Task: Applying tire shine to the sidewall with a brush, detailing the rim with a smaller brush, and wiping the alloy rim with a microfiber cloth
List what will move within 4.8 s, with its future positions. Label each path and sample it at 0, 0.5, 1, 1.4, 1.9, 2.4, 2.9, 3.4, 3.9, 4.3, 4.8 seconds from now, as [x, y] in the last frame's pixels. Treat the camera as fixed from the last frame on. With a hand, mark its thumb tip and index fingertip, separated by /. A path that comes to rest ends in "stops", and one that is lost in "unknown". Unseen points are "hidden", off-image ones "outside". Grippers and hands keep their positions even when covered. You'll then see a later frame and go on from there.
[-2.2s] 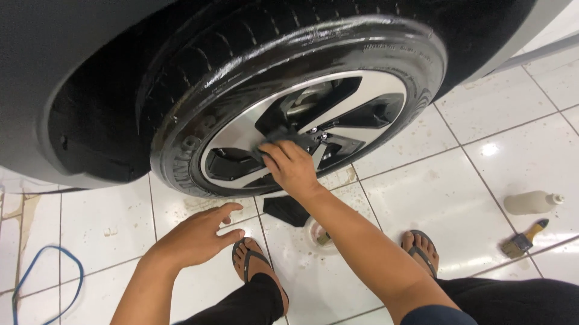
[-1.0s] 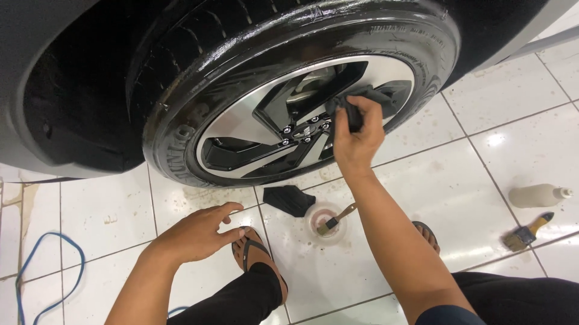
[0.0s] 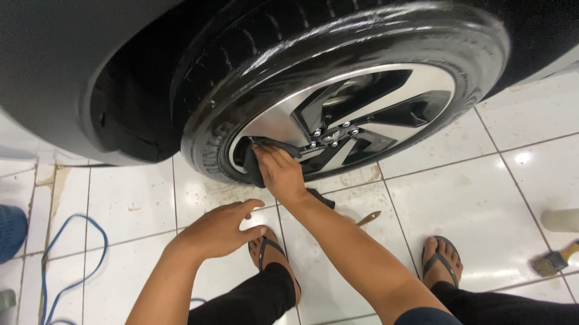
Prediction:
dark grey microfiber cloth: [264, 153] [263, 154] [271, 162] [279, 162] [298, 159] [305, 157] [299, 162] [297, 180] [302, 173] [305, 164] [304, 164]
left hand: [264, 226]/[263, 206] [266, 224]/[263, 203] [253, 225]/[253, 203] [253, 225]/[252, 205] [244, 230]/[245, 206] [251, 228]/[251, 203] [252, 229]/[249, 205] [257, 228]/[255, 203] [261, 227]/[260, 204] [254, 230]/[254, 206] [259, 228]/[260, 205]
right hand: [257, 155]/[253, 149] [254, 168]/[242, 156] [261, 183]/[249, 165] [271, 182]/[264, 160] [285, 183]/[289, 153] [288, 176]/[301, 151] [302, 159]/[315, 144] [311, 161]/[316, 160] [307, 148]/[313, 151] stops

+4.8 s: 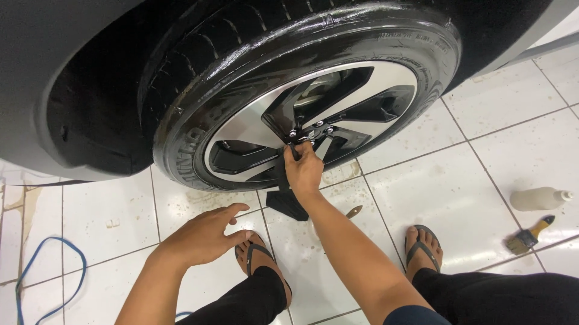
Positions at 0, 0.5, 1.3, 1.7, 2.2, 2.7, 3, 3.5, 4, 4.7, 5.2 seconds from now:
dark grey microfiber cloth: [286, 165] [284, 167] [277, 170] [280, 169] [291, 190] [288, 202] [309, 146] [297, 143] [296, 144] [286, 151] [327, 132]
left hand: [244, 232]/[244, 208] [249, 231]/[245, 210] [245, 234]/[245, 212] [252, 231]/[248, 204] [276, 202]/[262, 163] [270, 189]/[268, 185] [265, 218]/[264, 199] [261, 221]/[260, 201] [259, 221]/[260, 200] [260, 225]/[261, 203] [258, 226]/[259, 203]
right hand: [286, 148]/[295, 153] [286, 148]/[295, 154] [285, 143]/[291, 149] [290, 143]/[293, 150] [307, 186]/[305, 177] [283, 195]/[286, 179] [305, 143]/[311, 138] [293, 134]/[296, 132] [289, 137]/[295, 134] [289, 132]/[290, 140] [317, 129]/[321, 123]

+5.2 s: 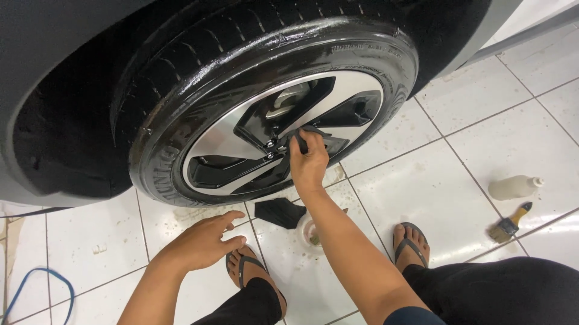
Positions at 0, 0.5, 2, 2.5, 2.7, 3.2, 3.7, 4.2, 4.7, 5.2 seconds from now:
dark grey microfiber cloth: [306, 140] [281, 160] [293, 162] [303, 152] [289, 166] [298, 159] [283, 170] [340, 137] [349, 140] [358, 131]
left hand: [243, 238]/[243, 216] [243, 240]/[243, 216] [248, 239]/[245, 218] [246, 239]/[243, 217] [241, 236]/[242, 216] [244, 240]/[243, 217] [246, 239]/[245, 218] [241, 238]/[241, 218] [238, 243]/[238, 225] [237, 243]/[238, 227]
right hand: [295, 138]/[299, 132] [301, 135]/[298, 136] [307, 142]/[308, 143] [307, 144]/[307, 151] [308, 142]/[309, 143] [291, 156]/[296, 151] [293, 155]/[294, 158] [346, 138]/[354, 129] [340, 127]/[351, 136] [325, 135]/[347, 121]

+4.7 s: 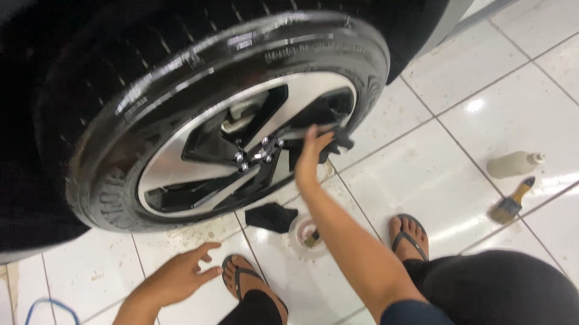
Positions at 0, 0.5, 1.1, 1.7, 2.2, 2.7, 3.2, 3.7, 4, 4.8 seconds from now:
dark grey microfiber cloth: [329, 141] [335, 132] [336, 127] [324, 111] [307, 132] [282, 105] [250, 142] [258, 145] [301, 112] [333, 114]
right hand: [315, 130]/[332, 134] [300, 142]/[323, 122] [303, 143]/[329, 127] [316, 115]/[336, 94] [299, 125]/[297, 122] [272, 127]/[265, 111] [247, 167]/[236, 144] [267, 156]/[261, 135] [265, 148]/[301, 109] [311, 126]/[345, 105]

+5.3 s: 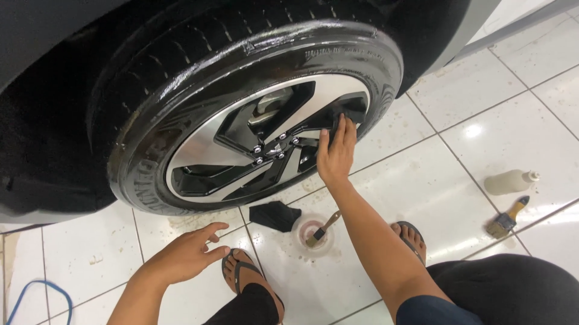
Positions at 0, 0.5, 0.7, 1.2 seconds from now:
dark grey microfiber cloth: [338, 126] [305, 152] [336, 151] [301, 160]
right hand: [326, 130]/[343, 116] [295, 159]/[309, 140] [325, 153]/[338, 143] [298, 162]/[305, 147]

